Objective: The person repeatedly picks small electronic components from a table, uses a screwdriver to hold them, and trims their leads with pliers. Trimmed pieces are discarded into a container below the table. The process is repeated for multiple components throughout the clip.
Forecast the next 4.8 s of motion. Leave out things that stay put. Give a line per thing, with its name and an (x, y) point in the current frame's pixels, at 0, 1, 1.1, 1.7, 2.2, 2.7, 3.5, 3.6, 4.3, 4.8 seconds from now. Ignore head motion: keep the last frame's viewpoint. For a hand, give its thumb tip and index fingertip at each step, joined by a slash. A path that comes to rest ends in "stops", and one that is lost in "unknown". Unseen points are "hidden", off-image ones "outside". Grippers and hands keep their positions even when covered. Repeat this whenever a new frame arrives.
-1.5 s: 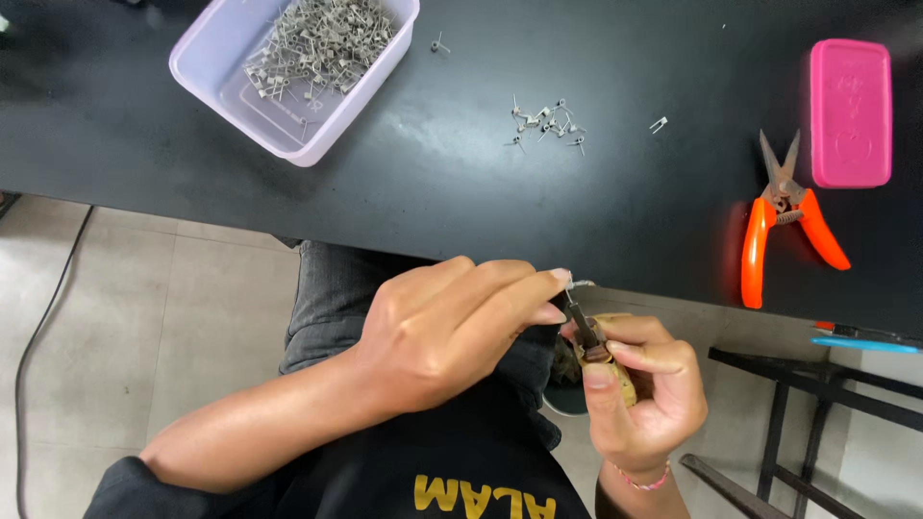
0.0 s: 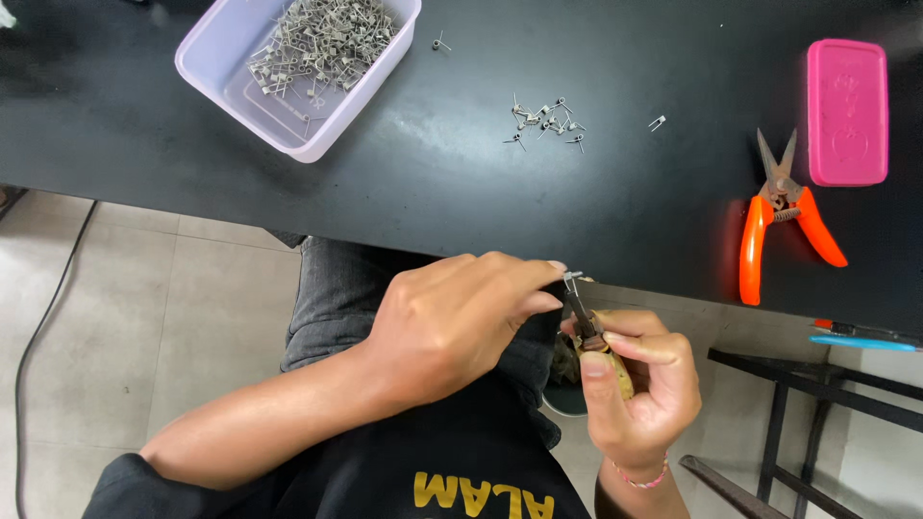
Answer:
yellow-handled pliers: (594, 343) (590, 345) (590, 348) (599, 363) (597, 362) (600, 370) (604, 397) (597, 410) (569, 402) (584, 398)
red and black screwdriver: (560, 283) (558, 281) (551, 282) (511, 286) (509, 288) (508, 297) (556, 397) (537, 398) (533, 389) (524, 390)
small wire coil: (570, 277) (566, 275) (567, 278) (573, 288) (568, 290) (571, 300) (556, 401) (540, 401) (527, 385) (522, 383)
left hand: (546, 295)/(547, 268) (547, 280)/(558, 261) (533, 283)/(563, 266) (559, 287)/(556, 286) (556, 287)/(553, 292) (532, 282)/(551, 290) (547, 393)/(545, 378) (531, 393)/(536, 380) (512, 373)/(511, 373) (505, 364)/(514, 374)
right hand: (589, 360)/(612, 351) (588, 362)/(612, 355) (583, 359)/(610, 353) (600, 380)/(622, 369) (597, 378)/(616, 367) (611, 383)/(625, 374) (609, 412)/(608, 384) (625, 416)/(621, 387) (561, 435)/(588, 418) (591, 423)/(615, 407)

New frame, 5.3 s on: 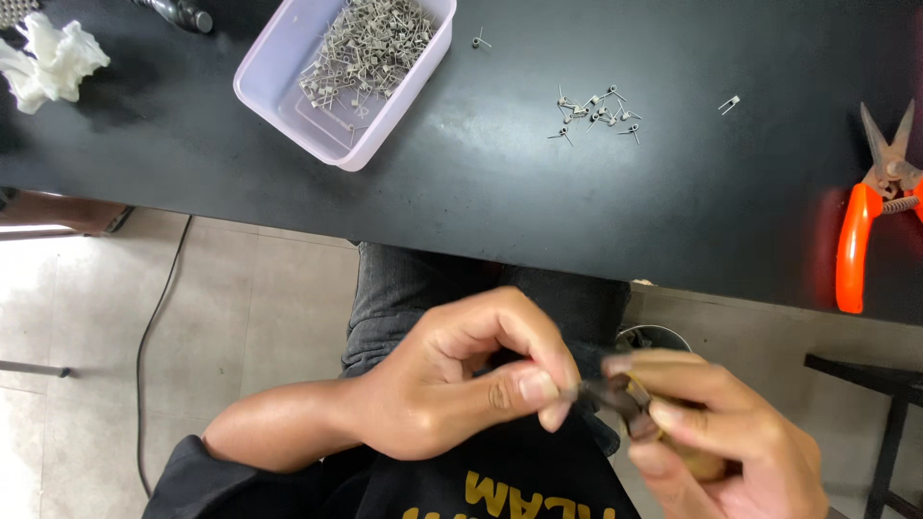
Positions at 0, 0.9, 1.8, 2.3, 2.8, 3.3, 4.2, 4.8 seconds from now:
yellow-handled pliers: (642, 415) (588, 407) (581, 382) (602, 379) (608, 386) outside (650, 493) (642, 466)
red and black screwdriver: (505, 360) (506, 321) (526, 314) (530, 322) (501, 348) (523, 402) (527, 379) (534, 371)
small wire coil: (568, 395) (612, 337) (626, 310) (630, 321) (570, 374) (570, 479) (585, 445) (589, 425)
left hand: (550, 384)/(559, 389) (583, 342)/(580, 359) (599, 308)/(588, 323) (600, 324)/(595, 332) (552, 350)/(571, 345) (558, 472)/(574, 425) (567, 449)/(585, 424) (569, 444)/(604, 420)
right hand: (633, 453)/(653, 422) (634, 424)/(650, 414) (623, 415)/(653, 401) (637, 412)/(673, 400) (670, 435)/(675, 410) (588, 508)/outside (621, 467)/(669, 446) (604, 446)/(651, 426)

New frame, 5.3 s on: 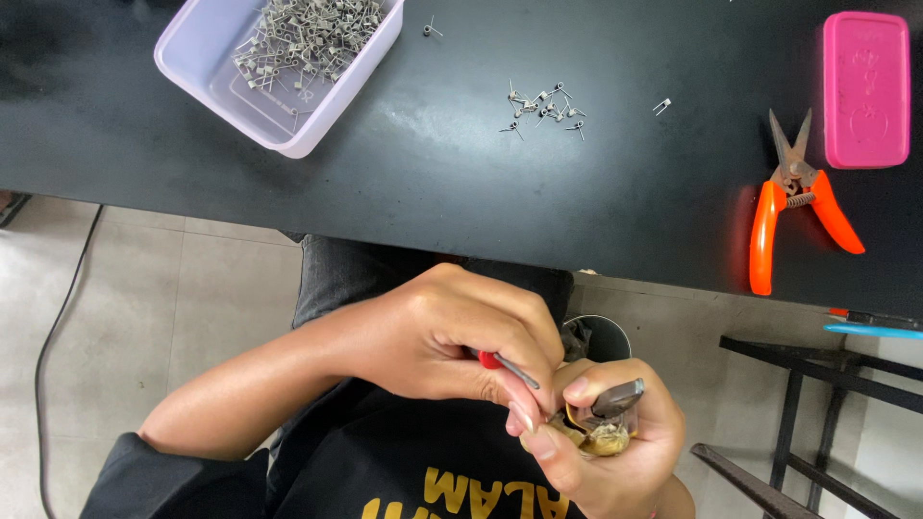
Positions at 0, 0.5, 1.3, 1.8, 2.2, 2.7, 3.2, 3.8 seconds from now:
yellow-handled pliers: (606, 420) (573, 336) (542, 353) stops
orange-handled snips: (795, 196) (795, 196) (799, 183) (667, 281) (648, 281) (646, 286) (776, 245) (817, 171)
red and black screwdriver: (489, 359) (453, 354) (524, 263) (598, 215) (593, 211) (592, 212) (602, 182) (567, 173)
small wire coil: (545, 418) (539, 395) (632, 265) (739, 189) (723, 190) (721, 190) (709, 147) (694, 94)
left hand: (524, 412)/(551, 406) (531, 411)/(533, 380) (607, 276)/(595, 275) (675, 202)/(651, 235) (666, 191)/(646, 234) (667, 193)/(653, 234) (668, 158)/(645, 185) (629, 165)/(618, 139)
right hand: (532, 428)/(576, 398) (549, 349)/(576, 313) (762, 191)/(839, 157) (664, 324)/(703, 253) (636, 327)/(672, 266) (638, 329)/(675, 266) (749, 263)/(830, 207) (762, 177)/(835, 126)

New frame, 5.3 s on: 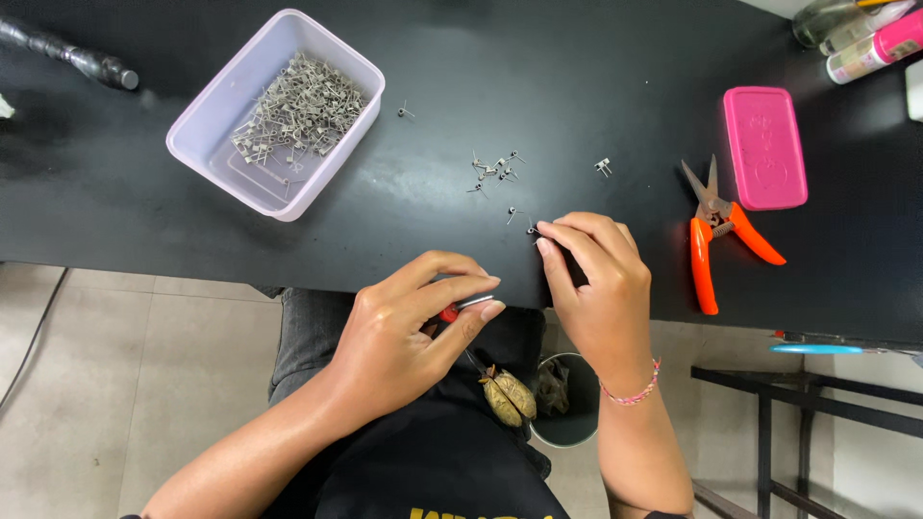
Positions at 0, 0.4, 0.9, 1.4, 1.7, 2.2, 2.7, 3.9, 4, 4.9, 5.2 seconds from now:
yellow-handled pliers: (499, 388) (499, 388) (499, 388) (499, 388) (489, 382) (562, 390) (562, 371) stops
red and black screwdriver: (447, 313) (477, 325) (496, 371) (488, 356) (472, 328) (467, 324) (463, 324) (455, 337) (455, 340) (459, 335) (509, 302)
small wire coil: hidden (554, 318) (566, 366) (544, 362) (536, 320) (534, 312) (529, 305) (523, 309) (523, 309) (526, 309) (525, 299)
left hand: (491, 307)/(497, 287) (508, 333)/(500, 308) (523, 380)/(531, 378) (539, 361)/(521, 351) (524, 313)/(525, 332) (521, 308)/(524, 319) (517, 306)/(520, 314) (502, 321)/(524, 310) (504, 324)/(528, 309) (504, 312)/(530, 308) (508, 314)/(518, 292)
right hand: (548, 239)/(542, 225) (559, 309)/(548, 318) (570, 374)/(570, 366) (530, 376)/(559, 354) (489, 390)/(494, 368) (574, 411)/(555, 353) (564, 382)/(578, 369) (559, 383)/(573, 369) (556, 387)/(569, 372) (557, 384)/(576, 376) (551, 387)/(577, 380)

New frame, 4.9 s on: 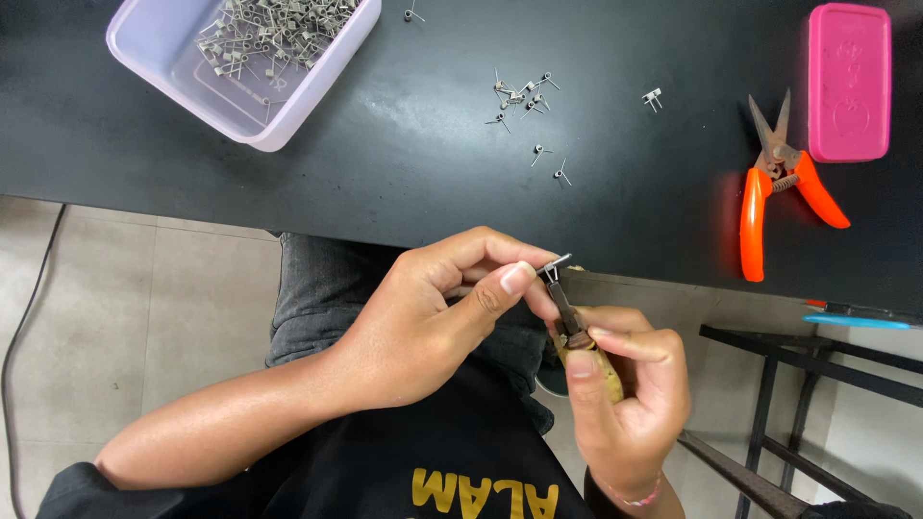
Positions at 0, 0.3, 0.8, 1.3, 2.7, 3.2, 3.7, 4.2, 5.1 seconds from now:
red and black screwdriver: (467, 296) (530, 259) (530, 264) (538, 262) (543, 293) (536, 275) (536, 280) (544, 281) (485, 281)
left hand: (525, 272)/(556, 268) (528, 273)/(543, 248) (542, 267)/(542, 231) (509, 259)/(536, 256) (535, 302)/(533, 285) (517, 276)/(552, 278) (537, 289)/(547, 257) (532, 283)/(533, 266) (545, 283)/(541, 281)

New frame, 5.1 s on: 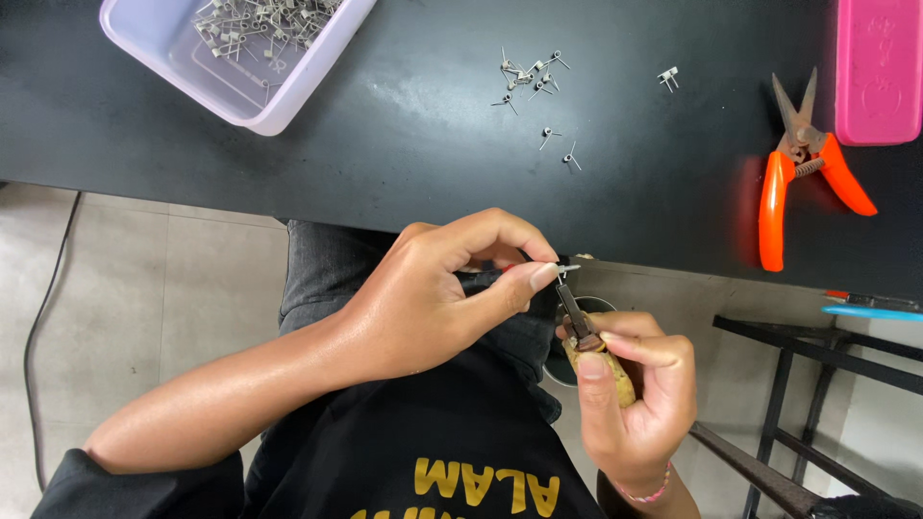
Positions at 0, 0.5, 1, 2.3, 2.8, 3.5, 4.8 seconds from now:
yellow-handled pliers: (590, 345) (588, 344) (597, 357) (580, 381) (596, 388) (583, 386) (578, 367)
red and black screwdriver: (487, 271) (486, 269) (478, 299) (527, 372) (477, 336) (452, 318) (473, 297)
small wire coil: (561, 271) (557, 271) (557, 302) (526, 363) (528, 372) (553, 347) (576, 293)
left hand: (550, 274)/(546, 271) (545, 272)/(542, 273) (539, 306)/(535, 293) (508, 347)/(515, 354) (517, 359)/(530, 368) (533, 345)/(520, 369) (551, 290)/(538, 310)
right hand: (590, 362)/(613, 350) (591, 360)/(613, 347) (605, 373)/(619, 361) (587, 406)/(614, 389) (599, 417)/(611, 388) (590, 403)/(600, 387) (582, 393)/(610, 379)

